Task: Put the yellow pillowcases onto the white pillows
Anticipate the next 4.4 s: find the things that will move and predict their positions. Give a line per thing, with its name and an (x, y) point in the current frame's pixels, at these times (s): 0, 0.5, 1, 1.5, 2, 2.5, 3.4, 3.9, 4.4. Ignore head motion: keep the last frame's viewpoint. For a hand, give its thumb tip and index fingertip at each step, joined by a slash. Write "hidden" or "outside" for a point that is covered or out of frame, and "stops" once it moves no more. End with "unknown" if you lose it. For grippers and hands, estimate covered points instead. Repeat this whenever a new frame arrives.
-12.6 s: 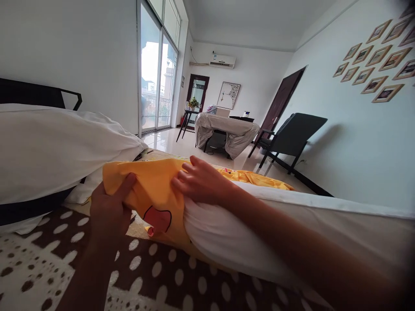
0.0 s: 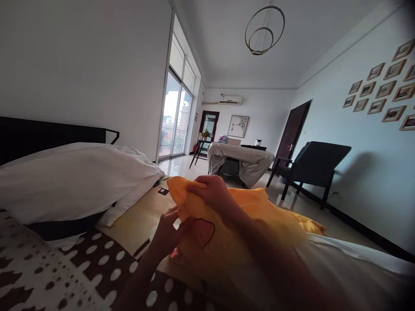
yellow cartoon pillowcase: (220, 232) (218, 230) (214, 244) (215, 249) (222, 253) (227, 258) (215, 245) (218, 237) (203, 246)
left hand: (190, 219)/(187, 221) (176, 208)/(179, 210) (172, 218)/(168, 208) (174, 214)/(165, 208) (174, 221)/(164, 215) (174, 218)/(160, 224) (176, 220)/(167, 207) (190, 211)/(186, 213) (163, 202)/(158, 208)
right hand: (188, 186)/(198, 195) (195, 197)/(194, 194) (190, 192)/(189, 200) (181, 214)/(194, 210) (214, 206)/(231, 215) (220, 227)/(240, 234) (218, 212)/(211, 214) (215, 195)/(212, 196) (205, 201)/(214, 207)

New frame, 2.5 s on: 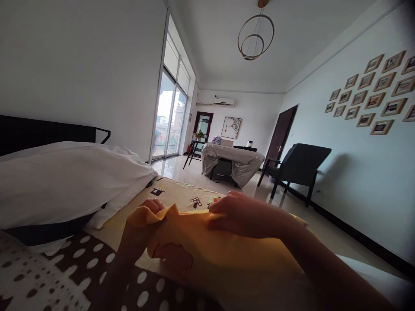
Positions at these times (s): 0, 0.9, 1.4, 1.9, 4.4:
yellow cartoon pillowcase: (214, 252) (204, 241) (208, 233) (193, 242) (191, 231)
left hand: (166, 217)/(152, 223) (167, 218)/(158, 206) (182, 210)/(178, 212) (155, 201)/(150, 207) (158, 194)/(154, 192)
right hand: (208, 223)/(227, 229) (208, 210)/(201, 212) (206, 194)/(203, 196) (195, 200)/(203, 205) (243, 211)/(240, 202)

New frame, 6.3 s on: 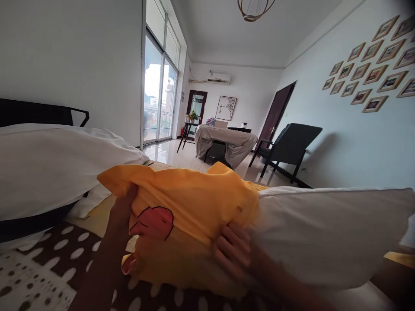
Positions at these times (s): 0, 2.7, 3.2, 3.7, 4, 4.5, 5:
yellow cartoon pillowcase: (185, 220) (137, 212) (149, 209) (143, 217) (161, 209) stops
white pillow: (305, 238) (268, 235) (271, 252) (314, 253) (285, 240) (258, 233) (255, 231)
right hand: (214, 247)/(218, 255) (272, 165)/(268, 161) (255, 178)/(244, 174) (228, 221)/(219, 215) (216, 211)/(211, 214) (218, 200)/(214, 198) (205, 219)/(206, 201)

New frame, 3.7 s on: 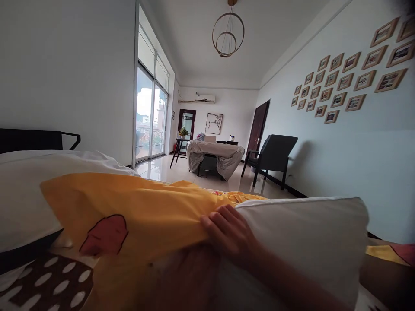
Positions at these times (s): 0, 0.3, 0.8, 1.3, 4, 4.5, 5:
yellow cartoon pillowcase: (136, 229) (152, 222) (155, 224) (154, 226) (185, 194) (196, 202) (207, 210)
white pillow: (279, 246) (261, 240) (242, 238) (242, 238) (273, 281) (233, 288) (194, 296)
left hand: (207, 292)/(210, 265) (208, 254)/(207, 238) (202, 262)/(204, 251) (221, 305)/(218, 304) unknown
right hand: (206, 225)/(200, 221) (199, 219)/(196, 223) (205, 211)/(202, 210) (195, 231)/(195, 213) (266, 200)/(260, 202) unknown

